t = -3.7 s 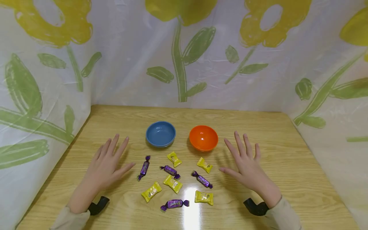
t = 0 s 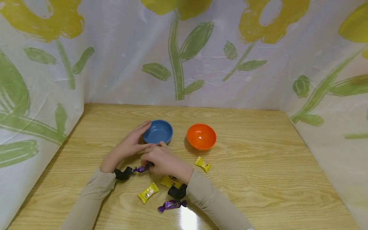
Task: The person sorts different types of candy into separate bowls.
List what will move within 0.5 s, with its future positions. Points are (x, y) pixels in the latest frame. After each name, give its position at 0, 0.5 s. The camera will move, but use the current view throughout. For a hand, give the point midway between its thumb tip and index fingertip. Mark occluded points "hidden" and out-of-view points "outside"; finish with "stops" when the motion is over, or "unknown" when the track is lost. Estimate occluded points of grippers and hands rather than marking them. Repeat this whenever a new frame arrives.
purple wrapped candy: (143, 169) (153, 149)
right hand: (144, 168) (153, 150)

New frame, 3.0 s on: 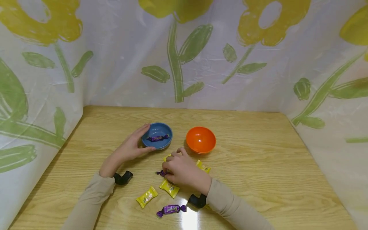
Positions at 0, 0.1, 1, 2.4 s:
purple wrapped candy: (166, 174) (166, 174) (165, 170) (155, 134)
right hand: (163, 174) (164, 175) (163, 172) (152, 134)

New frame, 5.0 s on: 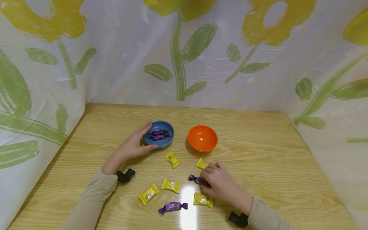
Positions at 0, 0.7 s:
purple wrapped candy: (199, 181) (192, 169)
right hand: (198, 182) (192, 170)

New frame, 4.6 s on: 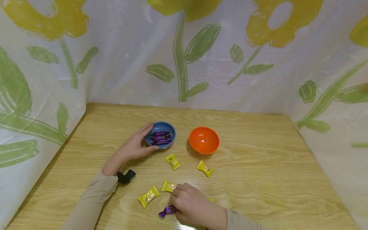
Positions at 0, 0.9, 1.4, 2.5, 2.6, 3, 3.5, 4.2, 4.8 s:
purple wrapped candy: (172, 210) (168, 193) (163, 157) (159, 136) (159, 136) (158, 137) (158, 137) hidden hidden
right hand: (175, 208) (171, 192) (164, 158) (160, 136) (160, 137) (159, 136) (159, 144) (146, 192) (146, 198)

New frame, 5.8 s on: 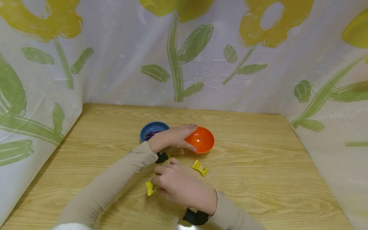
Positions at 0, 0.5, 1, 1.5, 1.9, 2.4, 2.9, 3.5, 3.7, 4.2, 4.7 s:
yellow wrapped candy: (153, 188) (189, 146) (200, 137) (196, 140) stops
yellow wrapped candy: (168, 158) (168, 158) (168, 158) (168, 158) (168, 158) (168, 158) (168, 158) (168, 163) (167, 165) (172, 171) (190, 159)
right hand: (155, 187) (186, 148) (197, 138) (194, 139) (193, 139) (190, 136) (172, 161) (168, 164) (170, 166) (172, 174) (188, 159)

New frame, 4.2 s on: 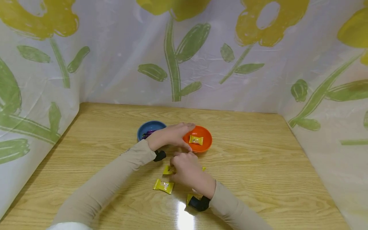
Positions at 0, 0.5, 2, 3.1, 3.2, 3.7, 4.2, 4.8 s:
yellow wrapped candy: (169, 170) (187, 158) (194, 142) (195, 143) (195, 143) (195, 143) (195, 143) hidden
yellow wrapped candy: (204, 169) (204, 169) (204, 169) (195, 165) (195, 165) (196, 168) (199, 160) (195, 143)
right hand: (169, 173) (185, 158) (191, 142) (193, 169) (193, 169) (194, 171) (197, 164) (194, 145)

